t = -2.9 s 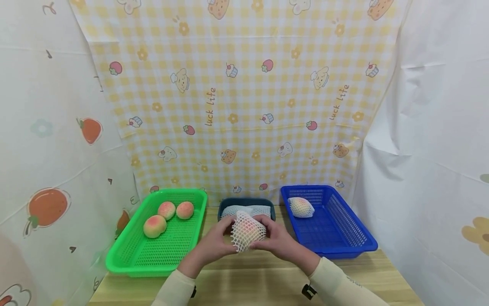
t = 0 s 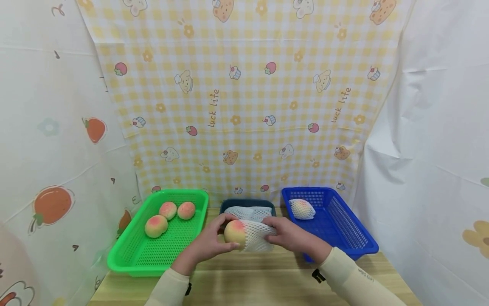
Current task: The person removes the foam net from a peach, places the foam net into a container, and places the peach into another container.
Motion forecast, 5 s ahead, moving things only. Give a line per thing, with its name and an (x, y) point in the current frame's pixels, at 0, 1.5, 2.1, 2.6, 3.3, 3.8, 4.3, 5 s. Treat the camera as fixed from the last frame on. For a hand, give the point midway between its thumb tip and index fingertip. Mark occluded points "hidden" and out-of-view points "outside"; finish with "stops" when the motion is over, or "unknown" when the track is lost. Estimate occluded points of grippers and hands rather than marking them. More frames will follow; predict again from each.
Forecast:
white foam net: (257, 235) (251, 189) (250, 214) (249, 216) (248, 216) (254, 215) stops
left hand: (236, 234) (230, 233) (229, 233) (229, 232) (227, 231) (227, 231) (227, 231) (230, 235)
right hand: (259, 237) (257, 189) (255, 216) (252, 222) (253, 223) (251, 214) (254, 228) (258, 231)

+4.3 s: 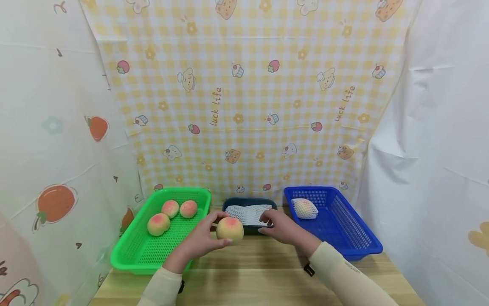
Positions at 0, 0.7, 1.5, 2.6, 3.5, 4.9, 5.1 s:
yellow-pink peach: (230, 230) (233, 234) (199, 213) (180, 204) (181, 220) stops
left hand: (229, 231) (232, 234) (198, 214) (176, 205) (176, 220) (219, 213) (233, 225)
right hand: (256, 228) (260, 231) (261, 235) (262, 239) (262, 244) stops

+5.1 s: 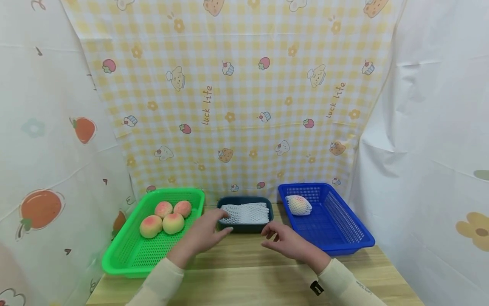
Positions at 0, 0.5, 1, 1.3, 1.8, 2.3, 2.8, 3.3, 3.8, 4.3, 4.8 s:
left hand: (228, 225) (240, 233) (275, 231) (293, 232) (308, 236) (308, 238) stops
right hand: (258, 241) (262, 238) (295, 222) (304, 220) (306, 215) (303, 202) (296, 197) (291, 202) (290, 206) (292, 203) (297, 199)

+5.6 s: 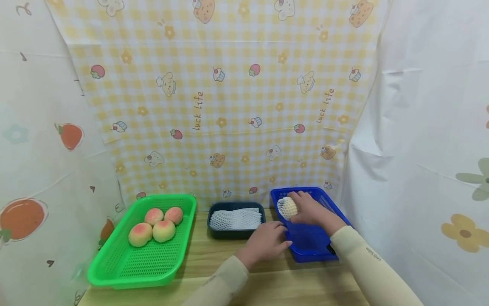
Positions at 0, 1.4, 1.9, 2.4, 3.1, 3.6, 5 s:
yellow-pink peach: (290, 207) (240, 237) (235, 259) (232, 261) (237, 261) (237, 261) (242, 239)
white foam net: (288, 208) (239, 238) (233, 260) (231, 262) (237, 262) (237, 262) (240, 239)
left hand: (286, 238) (218, 230) (219, 233) (220, 236) (221, 237) (220, 238) (217, 236)
right hand: (286, 209) (237, 242) (230, 264) (228, 267) (234, 244) (241, 238) (239, 241)

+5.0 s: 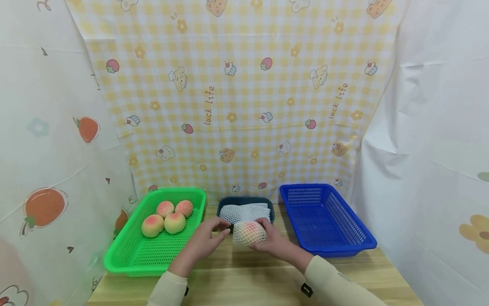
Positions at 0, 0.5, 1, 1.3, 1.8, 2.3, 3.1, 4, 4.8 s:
yellow-pink peach: (251, 234) (255, 224) (250, 228) (249, 227) (246, 227) (242, 227) (239, 228) (236, 229) (231, 228)
white foam net: (250, 234) (254, 224) (251, 228) (250, 227) (249, 227) (250, 226) (253, 227) (255, 224) (252, 200)
left hand: (227, 230) (229, 227) (237, 230) (240, 229) (241, 230) (238, 229) (236, 227) (235, 228) (229, 226)
right hand: (249, 236) (253, 225) (248, 229) (246, 228) (245, 229) (247, 229) (252, 228) (259, 225) (257, 201)

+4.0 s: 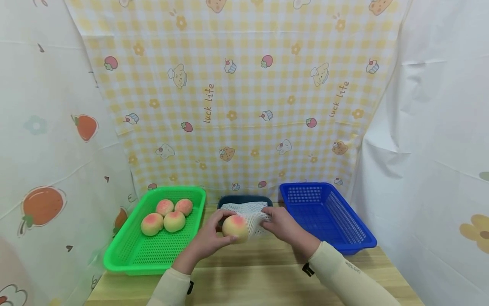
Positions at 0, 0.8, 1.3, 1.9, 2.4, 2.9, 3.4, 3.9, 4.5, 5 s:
white foam net: (255, 224) (252, 199) (252, 193) (249, 191) (242, 204) (241, 207) (240, 209) (245, 206) stops
left hand: (234, 227) (229, 225) (230, 225) (228, 225) (227, 224) (227, 224) (226, 224) (225, 222) (224, 223) (230, 227)
right hand: (259, 224) (257, 200) (257, 192) (254, 190) (247, 206) (242, 213) (241, 216) (245, 206) (251, 218) (253, 223)

